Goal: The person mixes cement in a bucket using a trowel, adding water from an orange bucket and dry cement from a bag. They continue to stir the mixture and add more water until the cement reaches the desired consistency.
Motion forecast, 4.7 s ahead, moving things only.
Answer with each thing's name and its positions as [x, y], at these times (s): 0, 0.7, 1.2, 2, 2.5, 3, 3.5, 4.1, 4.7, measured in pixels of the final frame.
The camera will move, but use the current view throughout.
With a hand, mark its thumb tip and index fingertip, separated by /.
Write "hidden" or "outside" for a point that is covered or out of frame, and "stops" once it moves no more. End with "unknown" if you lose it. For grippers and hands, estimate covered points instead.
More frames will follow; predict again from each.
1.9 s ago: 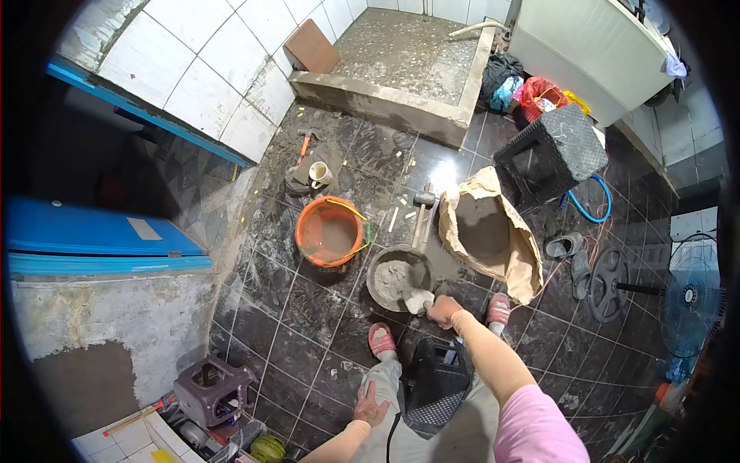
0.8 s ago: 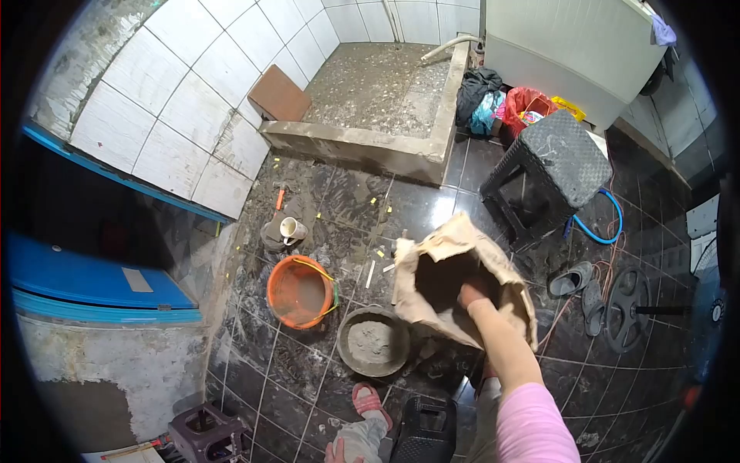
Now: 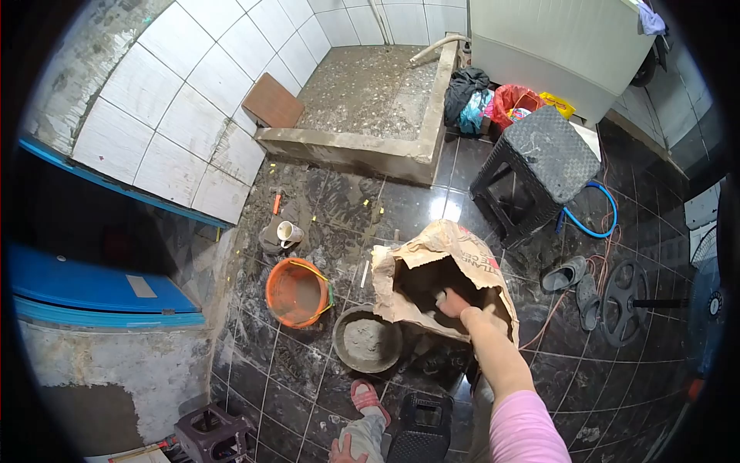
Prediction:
trowel with wooden handle: [435, 310] [448, 307] [449, 316] [436, 354] [377, 369] [361, 349] [378, 364] [451, 299] hidden
left hand: [365, 455]/[346, 434] outside/[341, 448] outside/[334, 446] outside/[329, 443] outside/[322, 447] outside/[322, 449] outside/[324, 450] outside/[331, 455] outside/[307, 449]
right hand: [436, 302]/[443, 293] [463, 344]/[467, 330] [462, 365]/[466, 351] [449, 409]/[456, 392] [390, 396]/[397, 387] [372, 372]/[377, 365] [393, 396]/[398, 384] [461, 323]/[470, 316] [330, 340]/[334, 337]

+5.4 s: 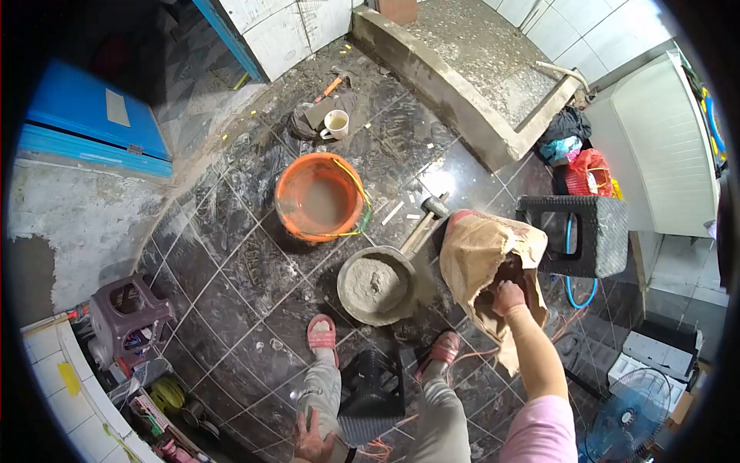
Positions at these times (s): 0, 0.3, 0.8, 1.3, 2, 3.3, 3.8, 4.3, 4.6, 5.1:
trowel with wooden handle: hidden [506, 330] [407, 345] [393, 316] [396, 319] [385, 300] [389, 305] [400, 307] stops
orange bucket with yellow handle: [319, 197] [319, 197] [319, 197] [319, 197] [319, 197] [319, 197] [319, 197] [315, 199] [299, 195] [297, 266]
left hand: [335, 436]/[311, 409] [326, 435]/[307, 407] [300, 431]/[287, 399] [311, 430]/[296, 400] [323, 435]/[309, 406] [320, 429]/[303, 402] [299, 396]/[277, 360] [240, 351]/[228, 316] [232, 347]/[225, 311] [233, 374]/[231, 337]
right hand: [501, 288]/[504, 287] [520, 374]/[527, 365] [416, 400]/[426, 393] [406, 354]/[416, 337] [409, 358]/[417, 351] [390, 302]/[392, 297] [395, 310]/[404, 296] [347, 218]/[355, 217] [315, 224]/[319, 221] [317, 315]/[325, 305]

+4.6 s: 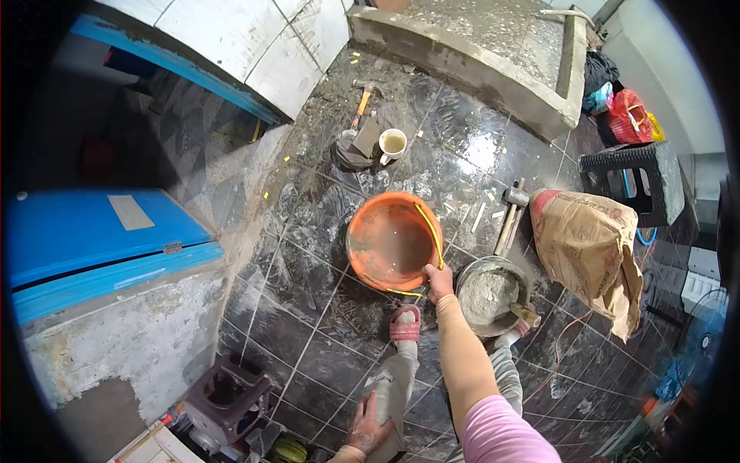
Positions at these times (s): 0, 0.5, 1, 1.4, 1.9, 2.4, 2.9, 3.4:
orange bucket with yellow handle: [394, 242] [440, 327] [512, 374] [503, 362] [507, 363] [507, 362] [510, 368] [517, 372]
left hand: [395, 423]/[370, 392] [397, 441]/[381, 410] [432, 395]/[419, 380] [469, 361]/[463, 351] [474, 353]/[473, 351] [471, 346]/[469, 348] stops
right hand: [425, 267]/[427, 262] [473, 364]/[476, 350] [520, 404]/[523, 399] [514, 388]/[516, 387] [516, 384]/[529, 372] [523, 377]/[533, 366] [535, 367]/[532, 363] [539, 372]/[536, 371]

